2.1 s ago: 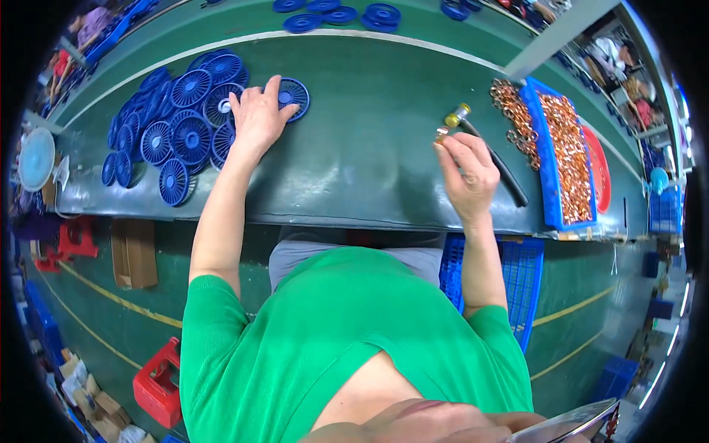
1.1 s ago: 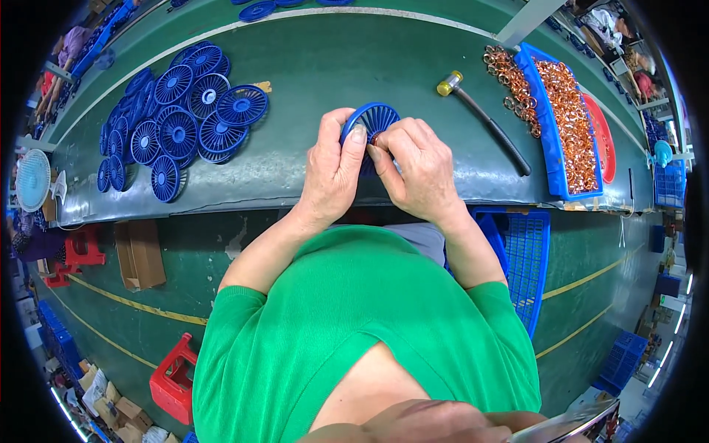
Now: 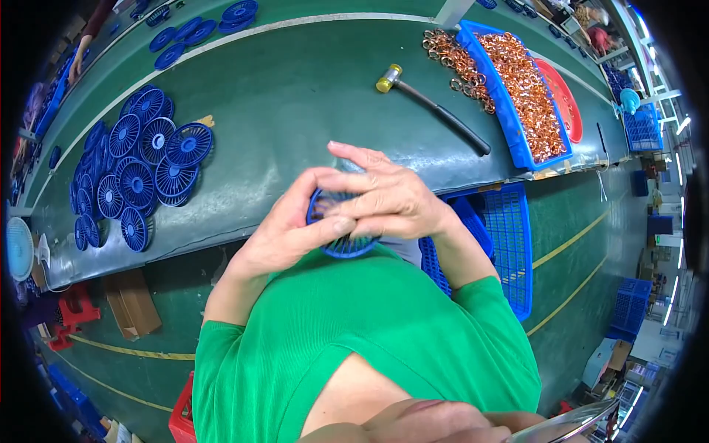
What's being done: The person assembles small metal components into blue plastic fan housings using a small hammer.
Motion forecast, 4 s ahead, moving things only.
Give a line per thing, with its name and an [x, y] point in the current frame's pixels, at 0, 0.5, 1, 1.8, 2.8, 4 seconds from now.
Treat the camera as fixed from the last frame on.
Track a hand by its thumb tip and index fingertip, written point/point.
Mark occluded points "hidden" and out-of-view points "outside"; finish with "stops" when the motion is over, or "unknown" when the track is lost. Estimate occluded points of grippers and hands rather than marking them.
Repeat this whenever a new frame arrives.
blue round fan grille: [343, 219] [346, 158] [353, 186] [358, 137] stops
blue round fan grille: [188, 145] [188, 145] [188, 145] [188, 145] [207, 122] [348, 140]
small copper ring: [338, 157] [352, 158] [355, 183] hidden hidden hidden
small copper ring: hidden hidden hidden hidden [409, 60] [355, 141]
left hand: [345, 214]/[344, 175] [343, 152]/[338, 134] [343, 164]/[352, 160] [321, 144]/[306, 108] [209, 128]/[202, 122] [319, 129]/[331, 123]
right hand: [351, 235]/[332, 208] [379, 154]/[371, 117] [355, 200]/[356, 173] [443, 86]/[452, 88] [407, 61]/[414, 60] [358, 154]/[365, 147]

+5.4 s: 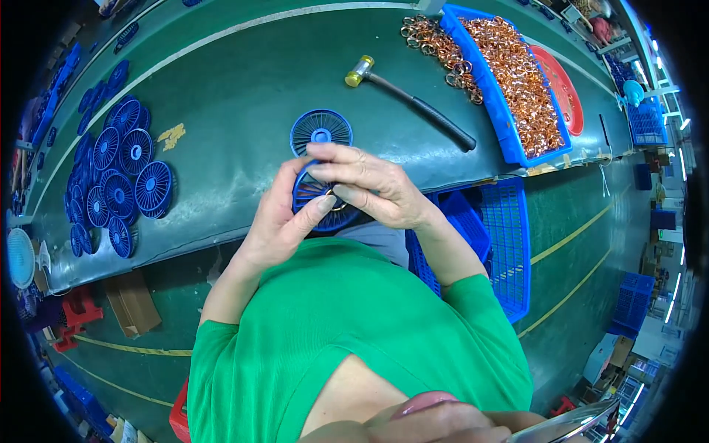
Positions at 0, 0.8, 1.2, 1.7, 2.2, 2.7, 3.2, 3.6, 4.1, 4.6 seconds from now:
blue round fan grille: [327, 196] [271, 139] [265, 139] stops
blue round fan grille: [153, 185] [153, 185] [157, 181] [179, 170] [280, 155] [286, 156] [285, 148] [287, 172] [296, 167] [294, 180]
small copper ring: hidden hidden hidden [403, 86] [295, 150] [300, 151] [300, 146] hidden hidden hidden
left hand: [329, 201]/[317, 161] [281, 157]/[262, 120] [171, 172]/[137, 173] [189, 172]/[175, 167] [255, 150]/[273, 136] [265, 147]/[278, 130] [289, 166]/[273, 141] [287, 174]/[279, 140] [287, 163]/[289, 139] [292, 180]/[289, 148]
right hand: [339, 199]/[315, 176] [461, 85]/[466, 90] [448, 74]/[455, 79] [402, 103]/[407, 96] [297, 167]/[305, 161] [300, 165]/[308, 162] [290, 159]/[297, 138] [299, 183]/[283, 164] [303, 183]/[294, 155] [303, 196]/[291, 177]

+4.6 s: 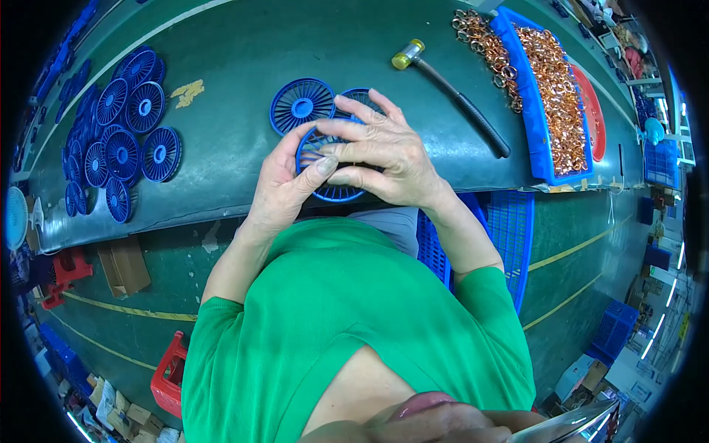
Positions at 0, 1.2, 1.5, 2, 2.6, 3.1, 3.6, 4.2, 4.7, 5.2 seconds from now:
blue round fan grille: [336, 162] [241, 119] [236, 116] stops
blue round fan grille: [161, 154] [161, 154] [161, 154] [166, 136] [319, 117] [330, 163] [256, 119] [238, 137] stops
blue round fan grille: [122, 155] [122, 155] [122, 155] [122, 155] [122, 155] [122, 155] [122, 155] [122, 155] [115, 152] [319, 118]
small copper ring: hidden hidden [500, 85] [466, 77] [331, 116] [298, 116] [266, 118] hidden hidden hidden
small copper ring: hidden hidden hidden hidden hidden hidden hidden hidden [419, 84] [335, 126]
left hand: [328, 159]/[325, 123] [263, 131]/[263, 102] [202, 141]/[166, 127] [162, 141]/[157, 131] [306, 117]/[310, 101] [324, 157]/[329, 124] [267, 129]/[233, 103] [177, 116]/[122, 117] [125, 151]/[107, 149] [280, 116]/[303, 101]
right hand: [336, 179]/[326, 155] [488, 83]/[497, 90] [503, 73]/[508, 81] [462, 90]/[468, 83] [328, 130]/[336, 127] [332, 194]/[322, 151] [440, 68]/[446, 52] [488, 68]/[491, 73] [411, 95]/[418, 89] [330, 143]/[344, 136]

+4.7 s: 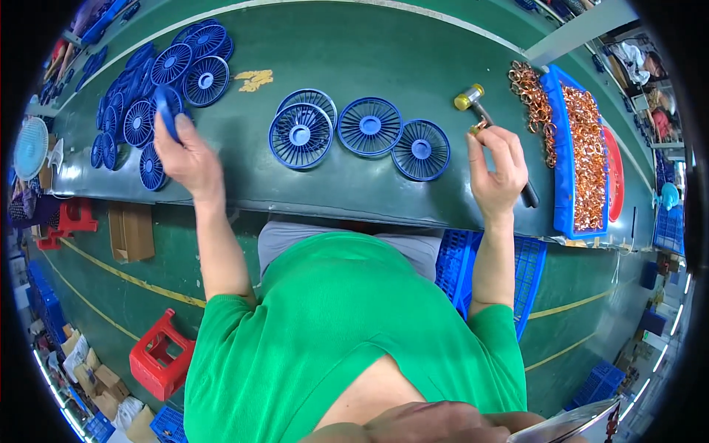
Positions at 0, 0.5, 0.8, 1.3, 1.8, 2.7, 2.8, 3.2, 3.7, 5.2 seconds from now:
blue round fan grille: [167, 114] [387, 139] [392, 135] [399, 181] [244, 113] [251, 122] stops
blue round fan grille: [152, 166] [152, 166] [152, 166] [152, 166] [152, 166] [159, 162] [165, 154] [384, 147] [410, 163] [486, 174]
small yellow-faced hammer with black handle: [498, 138] [498, 138] [498, 138] [498, 138] [498, 138] [498, 138] [498, 138] [498, 138] [498, 138] [512, 236]
small copper ring: [479, 128] [406, 151] [402, 137] [325, 123] [251, 116] hidden hidden hidden hidden hidden
small copper ring: hidden hidden hidden hidden hidden [503, 135] [502, 139] [431, 179] [409, 163] hidden
left hand: [180, 116]/[160, 108] [356, 128]/[375, 119] [385, 153]/[376, 126] [401, 178]/[398, 138] [254, 121]/[230, 101] [166, 163]/[147, 162] [172, 159]/[157, 157] [345, 136]/[366, 130] [395, 178]/[390, 158] [485, 199]/[496, 129]
right hand: [469, 137]/[477, 133] [397, 165]/[414, 162] [394, 148]/[405, 148] [398, 195]/[397, 166] [524, 123]/[535, 129] [494, 143]/[502, 140] [488, 148]/[498, 145] [416, 194]/[435, 191] [407, 171]/[416, 169] [511, 269]/[520, 244]

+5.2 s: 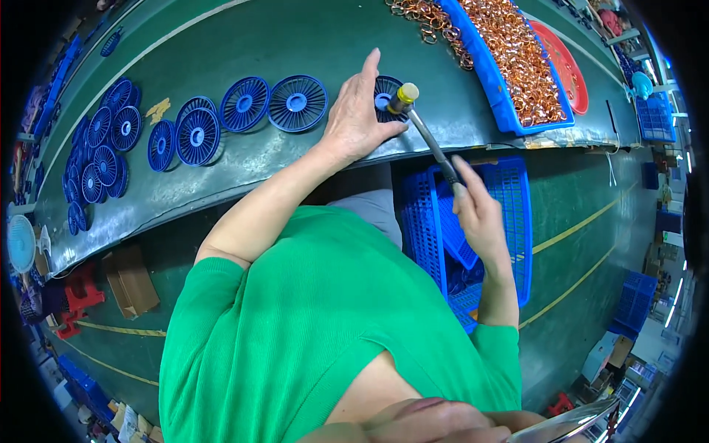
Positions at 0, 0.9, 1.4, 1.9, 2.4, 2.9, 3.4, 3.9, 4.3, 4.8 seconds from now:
blue round fan grille: [297, 103] [309, 96] [306, 99] [335, 72] stops
blue round fan grille: [245, 104] [245, 104] [245, 104] [249, 102] [264, 100] [259, 55] stops
blue round fan grille: [197, 116] [197, 116] [197, 116] [197, 116] [197, 116] [197, 116] [197, 116] [222, 133] [224, 126] [224, 126]
blue round fan grille: [197, 136] [197, 136] [197, 136] [197, 136] [197, 136] [213, 132] [293, 89] stops
blue round fan grille: [162, 145] [162, 145] [162, 145] [162, 145] [162, 145] [162, 145] [162, 145] [162, 145] [164, 147] [183, 149]
blue round fan grille: [384, 100] [400, 78] stops
small yellow-faced hammer with black handle: [435, 150] [444, 108] [389, 96] [339, 130] [309, 120] [336, 117] [314, 135] [286, 106] [261, 133] [230, 128]
left hand: [400, 126]/[373, 51] [328, 118]/[312, 38] [330, 119]/[289, 37] [266, 125]/[236, 53] [286, 124]/[249, 48] [242, 152]/[199, 91] [267, 147]/[212, 83] [251, 148]/[198, 90] [187, 158]/[134, 129] [203, 164]/[146, 131]
right hand: [461, 189]/[461, 158] [462, 170]/[458, 134] [414, 152]/[408, 117] [385, 167]/[375, 141] [364, 146]/[352, 117] [377, 148]/[372, 128] [360, 175]/[352, 146] [333, 157]/[320, 125] [313, 155]/[303, 130] [278, 145]/[272, 120]

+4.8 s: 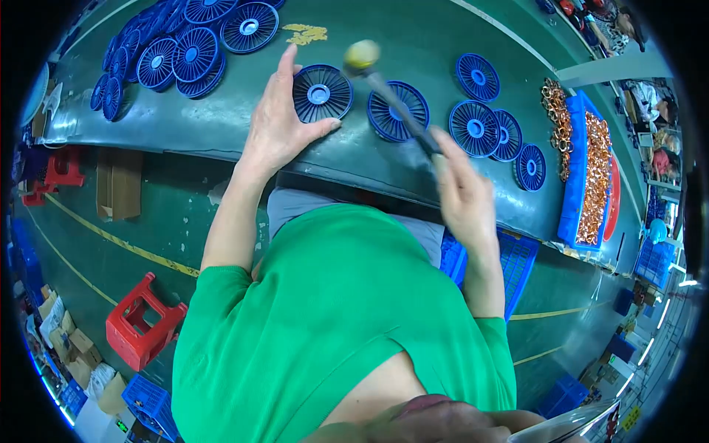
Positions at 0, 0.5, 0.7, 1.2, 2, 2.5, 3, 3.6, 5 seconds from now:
blue round fan grille: [502, 135] [476, 111] [471, 25] hidden hidden hidden hidden hidden hidden
blue round fan grille: [398, 111] [406, 145] [430, 54] hidden hidden hidden hidden hidden hidden
blue round fan grille: [474, 128] [445, 113] [453, 31] hidden hidden hidden hidden hidden hidden
blue round fan grille: [320, 94] [383, 93] [398, 17] hidden hidden hidden hidden hidden hidden
blue round fan grille: [530, 167] [512, 135] [500, 54] hidden hidden hidden hidden hidden hidden
blue round fan grille: hidden outside outside outside outside [321, 7] [443, 135] [454, 139] [441, 120]
small yellow-faced hammer with black handle: [408, 120] [449, 127] [447, 34] [503, 74] stops
small copper ring: hidden hidden hidden hidden [484, 117] [489, 122] [458, 149] [454, 149] hidden
left hand: [332, 123]/[291, 45] [387, 172]/[421, 134] [419, 72]/[438, 41] outside outside [325, 17]/[313, 5] [424, 105]/[423, 115] [434, 147]/[434, 121] [432, 150]/[452, 132]
right hand: [439, 165]/[440, 138] [462, 156]/[480, 153] [461, 65]/[472, 60] [522, 83]/[528, 90] [491, 109]/[493, 107] [483, 133]/[490, 133] [446, 163]/[462, 162] [446, 155]/[464, 145] [546, 137]/[549, 146]

